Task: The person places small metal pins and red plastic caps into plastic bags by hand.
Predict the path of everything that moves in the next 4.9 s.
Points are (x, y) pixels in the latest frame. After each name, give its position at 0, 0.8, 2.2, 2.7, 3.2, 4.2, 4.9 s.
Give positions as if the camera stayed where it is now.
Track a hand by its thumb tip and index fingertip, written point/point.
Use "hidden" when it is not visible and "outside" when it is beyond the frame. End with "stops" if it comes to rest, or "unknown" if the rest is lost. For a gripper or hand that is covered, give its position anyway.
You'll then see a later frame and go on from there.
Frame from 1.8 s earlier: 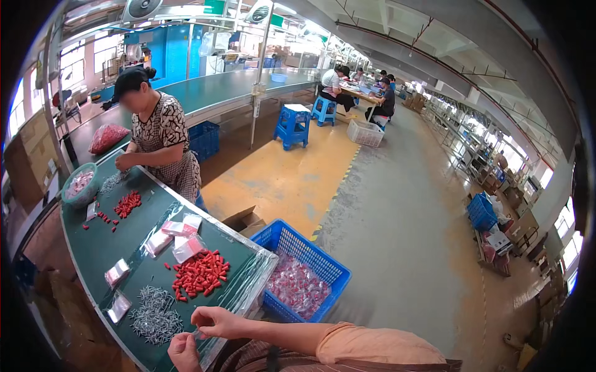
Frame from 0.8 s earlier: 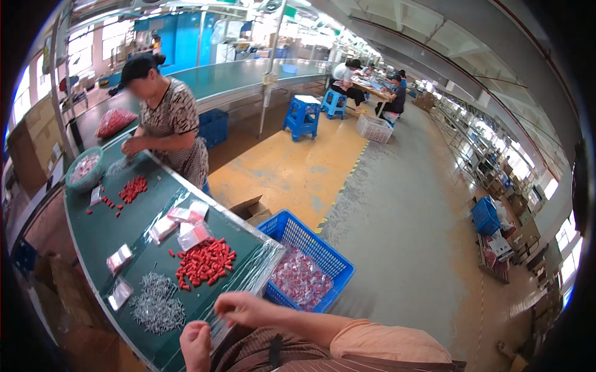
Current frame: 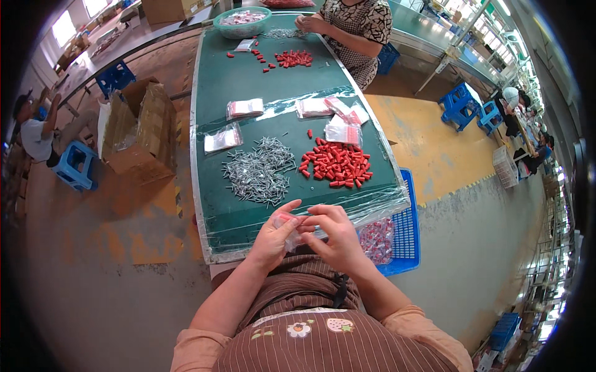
bunch of small empty zip bags: (287, 229) (286, 231) (294, 243) (270, 246) (274, 223) hidden hidden
small clear zip bag: hidden hidden (295, 223) (297, 220) (296, 226) (272, 212) (257, 216)
left hand: (296, 219)/(298, 203) (289, 223)/(294, 207) (302, 241)/(307, 224) (282, 223)/(287, 219) (291, 226)/(291, 227) (274, 225)/(272, 227) (249, 223)/(247, 221)
right hand: (309, 236)/(311, 223) (300, 244)/(299, 236) (299, 217)/(295, 218) (309, 218)/(309, 217) (300, 225)/(300, 223) (282, 219)/(286, 216) (270, 186)/(272, 180)

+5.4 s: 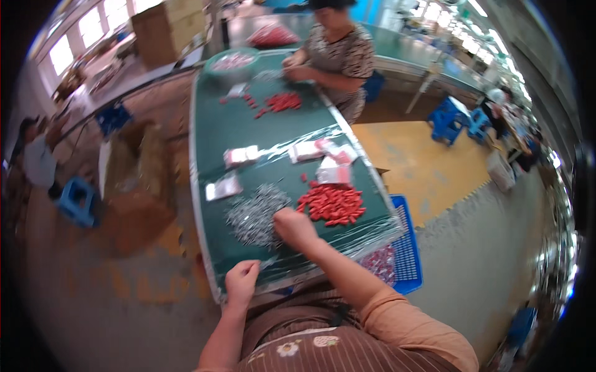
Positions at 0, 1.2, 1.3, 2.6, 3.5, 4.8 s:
small clear zip bag: (267, 264) (272, 252) (272, 253) (273, 258) (274, 259) (278, 255)
left hand: (257, 266)/(257, 264) (268, 254)/(266, 255) (267, 254)/(266, 256) (265, 259)/(264, 261) (264, 261)/(264, 263) (275, 255)/(274, 257)
right hand: (278, 224)/(279, 222) (279, 253)/(274, 248) (281, 250)/(276, 245) (308, 216)/(305, 212) (305, 220)/(306, 218) (287, 255)/(284, 252)

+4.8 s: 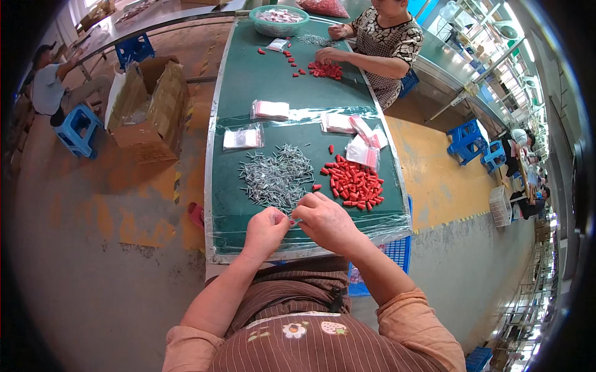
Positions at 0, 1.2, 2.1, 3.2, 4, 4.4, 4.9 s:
bunch of small empty zip bags: (277, 219) hidden (284, 234) (291, 247) (288, 243) (282, 235) (279, 242)
small clear zip bag: (292, 221) (288, 221) (308, 238) hidden hidden hidden hidden
small clear zip bag: hidden hidden hidden hidden hidden (295, 236) (303, 216)
left hand: (288, 221)/(285, 222) (280, 220)/(279, 221) (304, 234)/(303, 233) (302, 241)/(308, 210) (299, 229)/(304, 222) (293, 223)/(294, 225) (288, 224)/(287, 226)
right hand: (304, 224)/(301, 219) (299, 221)/(299, 209) (315, 238)/(316, 230) (303, 243)/(307, 236) (305, 232)/(306, 228) (300, 233)/(302, 229) (309, 220)/(308, 221)

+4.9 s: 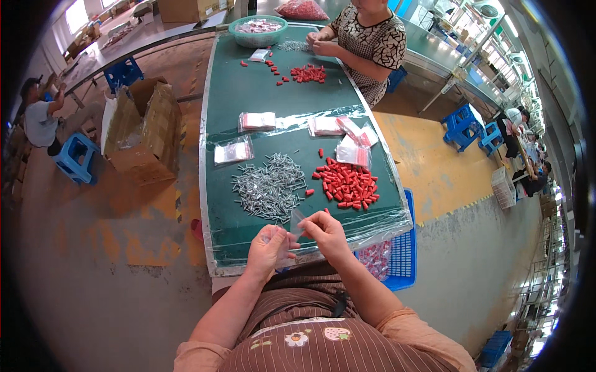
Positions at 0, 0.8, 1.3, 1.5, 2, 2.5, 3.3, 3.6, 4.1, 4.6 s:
bunch of small empty zip bags: (277, 249) (272, 232) (266, 232) (269, 235) (281, 243) (280, 249) (268, 244) (259, 242) (254, 243) (256, 238)
small clear zip bag: (298, 221) (294, 236) (291, 229) (291, 226) (292, 231) (285, 232) (284, 241) (275, 239) (275, 237) (277, 235)
left hand: (284, 231)/(284, 233) (290, 236)/(291, 236) (285, 236)/(285, 237) (288, 236)/(286, 238) (290, 240)/(287, 242) (284, 244)/(282, 246) (280, 240)/(279, 243) (271, 239)/(268, 240) (263, 239)/(262, 241) (266, 235)/(265, 237)
right hand: (305, 225)/(304, 226) (299, 235)/(303, 234) (302, 224)/(306, 219) (293, 234)/(297, 231) (295, 237)/(299, 236) (292, 241)/(296, 242) (289, 243)/(292, 244) (285, 239)/(286, 234) (290, 198)/(291, 192) (294, 195)/(294, 195)

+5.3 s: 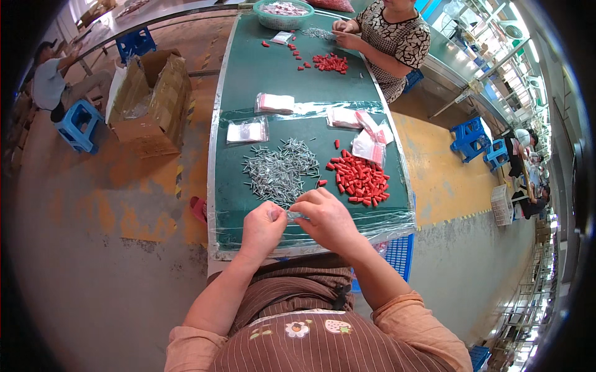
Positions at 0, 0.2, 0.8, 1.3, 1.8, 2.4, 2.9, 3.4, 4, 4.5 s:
bunch of small empty zip bags: (275, 214) (264, 211) (251, 212) (271, 217) (285, 215) (286, 216) (288, 219) hidden hidden hidden
small clear zip bag: (293, 216) (290, 213) (282, 212) (292, 212) (301, 218) (298, 219) (309, 222) (319, 219) (302, 215) (306, 216)
left hand: (285, 215)/(282, 216) (277, 212)/(276, 214) (271, 214)/(268, 214) (281, 214)/(277, 215) (293, 213)/(289, 215) (297, 215)/(294, 217) (304, 220)/(301, 221) (306, 219)/(305, 219) (296, 215)/(295, 216) (297, 216)/(297, 216)
right hand: (303, 219)/(300, 211) (335, 196)/(334, 187) (334, 191)/(335, 188) (337, 212)/(340, 208) (312, 221)/(313, 214) (312, 223)/(305, 216) (311, 226)/(314, 221) (328, 218)/(328, 212) (308, 216)/(312, 205) (310, 218)/(312, 207)

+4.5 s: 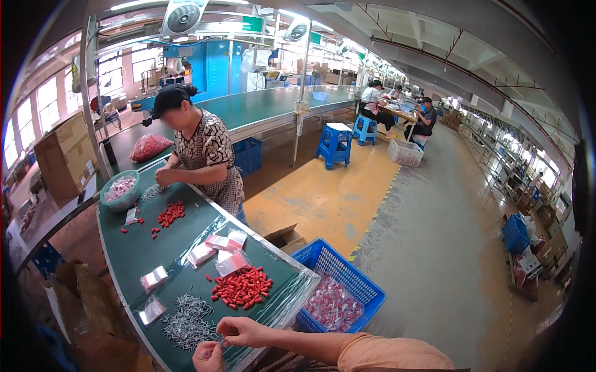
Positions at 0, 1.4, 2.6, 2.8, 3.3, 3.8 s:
small clear zip bag: (223, 343) (231, 345) (237, 343) (240, 344) (230, 346) (233, 351)
left hand: (217, 348)/(219, 347) (225, 348)/(224, 346) (231, 346)/(234, 346) (234, 346)/(236, 346) (221, 350)/(222, 352) (227, 355)/(226, 355)
right hand: (226, 343)/(221, 335) (232, 341)/(232, 340) (242, 335)/(242, 334) (243, 339)/(243, 337) (292, 341)/(292, 339) (277, 346)/(275, 345)

